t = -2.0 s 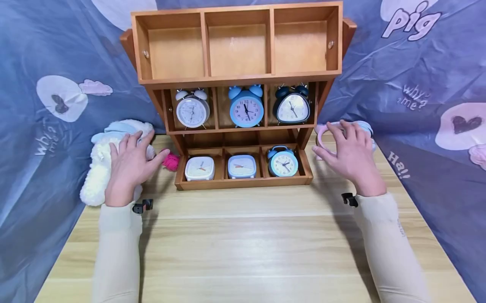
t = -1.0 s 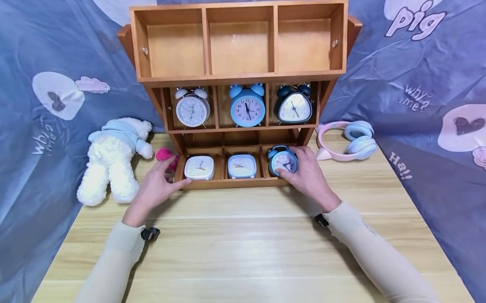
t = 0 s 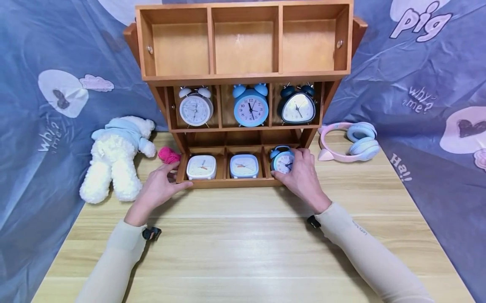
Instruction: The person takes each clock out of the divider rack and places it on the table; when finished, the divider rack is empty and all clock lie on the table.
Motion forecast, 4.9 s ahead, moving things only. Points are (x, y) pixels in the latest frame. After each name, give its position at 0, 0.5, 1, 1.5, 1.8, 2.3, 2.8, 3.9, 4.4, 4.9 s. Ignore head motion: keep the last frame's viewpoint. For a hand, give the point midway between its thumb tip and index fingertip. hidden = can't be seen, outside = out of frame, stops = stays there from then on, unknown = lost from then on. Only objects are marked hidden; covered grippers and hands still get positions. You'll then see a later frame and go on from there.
small light blue round twin-bell alarm clock: (285, 162) (285, 162) (284, 162) (283, 162) (284, 161) (288, 154) (297, 156) (339, 167) (338, 174) (332, 175)
right hand: (289, 161) (290, 161) (290, 161) (289, 161) (289, 161) (294, 152) (302, 154) (345, 164) (345, 172) (336, 170)

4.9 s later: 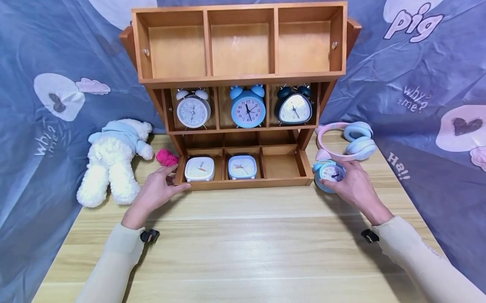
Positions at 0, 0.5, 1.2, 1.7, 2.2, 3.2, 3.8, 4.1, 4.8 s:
right hand: (333, 170) (333, 170) (334, 170) (333, 165) (334, 163) (275, 165) (250, 164) (247, 163) (243, 164)

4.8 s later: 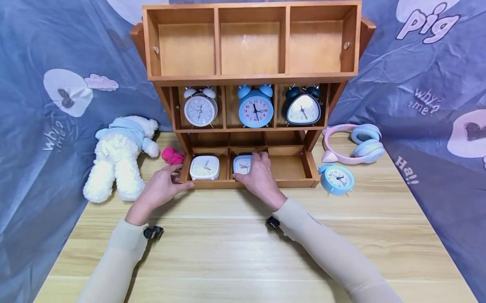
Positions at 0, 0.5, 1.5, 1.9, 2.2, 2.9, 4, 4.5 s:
pale blue square alarm clock: (248, 167) (247, 166) (248, 160) (254, 159) (259, 158) (275, 159) (325, 166) (353, 168)
right hand: (249, 164) (247, 164) (251, 159) (258, 158) (262, 158) (281, 158) (333, 165) (362, 165)

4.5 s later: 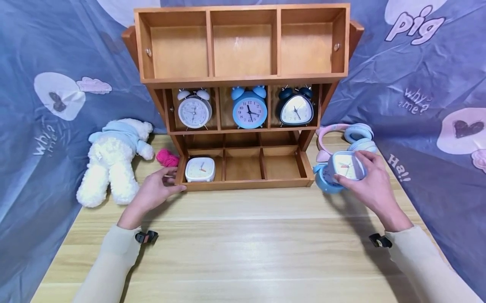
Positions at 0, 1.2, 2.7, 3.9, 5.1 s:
pale blue square alarm clock: (346, 167) (369, 175) stops
right hand: (355, 164) (377, 171) (381, 171) (359, 167) (312, 176)

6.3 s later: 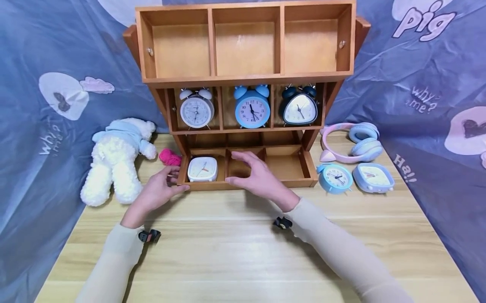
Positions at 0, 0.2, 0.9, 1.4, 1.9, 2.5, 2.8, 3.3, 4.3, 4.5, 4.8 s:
right hand: (233, 167) (225, 168) (209, 166) (206, 167) (204, 167) (202, 166) (202, 167) (201, 169) (201, 164) stops

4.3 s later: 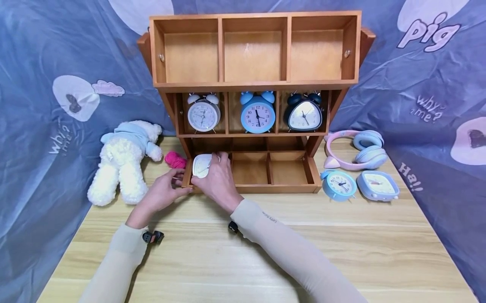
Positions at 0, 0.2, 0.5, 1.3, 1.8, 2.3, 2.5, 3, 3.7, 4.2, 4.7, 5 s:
white square alarm clock: (206, 166) (205, 166) (204, 168) (208, 196) (208, 205) stops
right hand: (206, 167) (206, 166) (205, 168) (209, 197) (210, 207) (209, 208) (209, 209) (208, 208) (211, 204) (212, 205) (221, 195) (239, 178)

